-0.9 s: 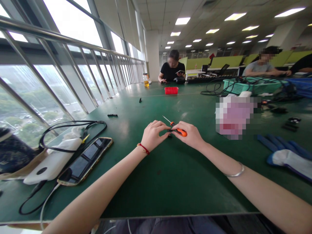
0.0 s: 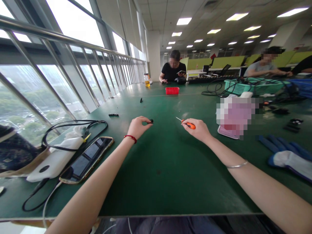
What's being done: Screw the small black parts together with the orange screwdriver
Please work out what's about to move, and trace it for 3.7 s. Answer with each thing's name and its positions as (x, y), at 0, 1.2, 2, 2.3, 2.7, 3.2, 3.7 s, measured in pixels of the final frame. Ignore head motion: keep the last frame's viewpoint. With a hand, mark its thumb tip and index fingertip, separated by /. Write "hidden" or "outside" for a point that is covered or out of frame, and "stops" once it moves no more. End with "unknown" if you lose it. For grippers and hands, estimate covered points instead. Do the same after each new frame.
small black plastic part: (151, 122) (118, 129) stops
left hand: (152, 125)/(152, 124) (122, 125)/(117, 127) (117, 127)/(114, 127) (119, 128)/(115, 129) stops

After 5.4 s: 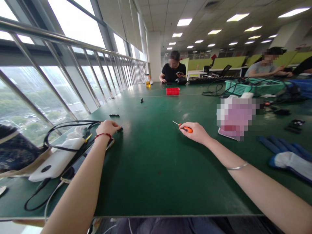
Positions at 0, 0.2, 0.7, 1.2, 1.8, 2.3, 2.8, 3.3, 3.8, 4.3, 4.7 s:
orange screwdriver: (184, 127) (185, 127) (188, 117) (188, 126) (187, 123) (187, 128) (187, 127) (187, 126) (186, 123) (185, 126) (184, 127)
small black plastic part: (120, 130) (132, 131) (165, 133) stops
right hand: (182, 131)/(180, 131) (182, 129)/(180, 130) (187, 118)/(186, 119) (186, 121)/(188, 128) (186, 121)/(188, 115) (185, 119)/(186, 119) (184, 119)/(185, 121) (185, 121)/(185, 118) (184, 122)/(184, 116) (183, 125)/(182, 121) (183, 122)/(183, 123)

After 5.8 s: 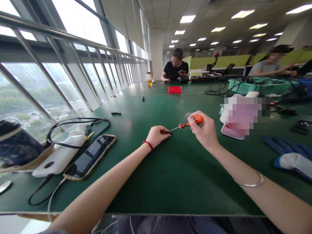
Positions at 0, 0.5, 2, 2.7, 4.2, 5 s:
right hand: (188, 119)/(190, 122) (188, 119)/(189, 123) (189, 119)/(190, 122) (189, 120)/(189, 124) (182, 126)/(185, 117) (181, 128)/(184, 116)

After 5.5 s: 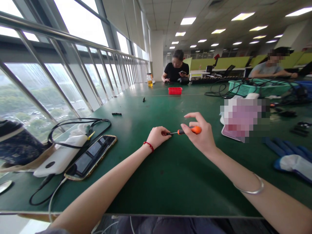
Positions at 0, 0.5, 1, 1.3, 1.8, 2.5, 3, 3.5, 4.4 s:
orange screwdriver: (187, 131) (187, 130) (187, 130) (187, 131) (188, 130) (185, 122) (187, 127) (186, 132) (187, 124)
right hand: (182, 127)/(185, 120) (182, 127)/(182, 125) (182, 126)/(182, 125) (182, 127)/(184, 119) (180, 127)/(182, 122) (183, 127)/(186, 114) (181, 128)/(186, 116) (179, 130)/(186, 111) (181, 127)/(186, 113)

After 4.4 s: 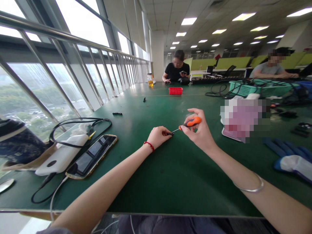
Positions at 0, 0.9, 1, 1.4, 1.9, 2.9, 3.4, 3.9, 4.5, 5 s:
right hand: (181, 127)/(187, 113) (183, 127)/(185, 114) (183, 125)/(187, 114) (183, 127)/(184, 119) (192, 123)/(191, 129) (185, 124)/(187, 120) (187, 124)/(191, 117) (187, 122)/(191, 116) (185, 123)/(188, 119) (184, 125)/(189, 112)

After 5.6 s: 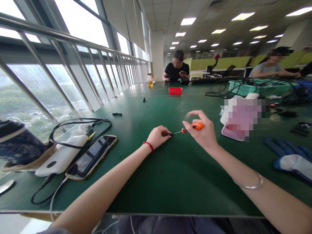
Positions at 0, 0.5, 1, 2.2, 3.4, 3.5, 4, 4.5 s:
orange screwdriver: (190, 129) (189, 129) (188, 128) (190, 127) (184, 129) (183, 129) stops
small black plastic part: (168, 134) (168, 135) (168, 134) (168, 134) (172, 129) (173, 130) (177, 132) (176, 134)
right hand: (185, 123)/(189, 116) (182, 125)/(184, 121) (183, 126)/(184, 120) (184, 124)/(186, 118) (177, 133)/(177, 130) (176, 133)/(176, 130) (178, 135)/(177, 133) (178, 136)/(177, 134)

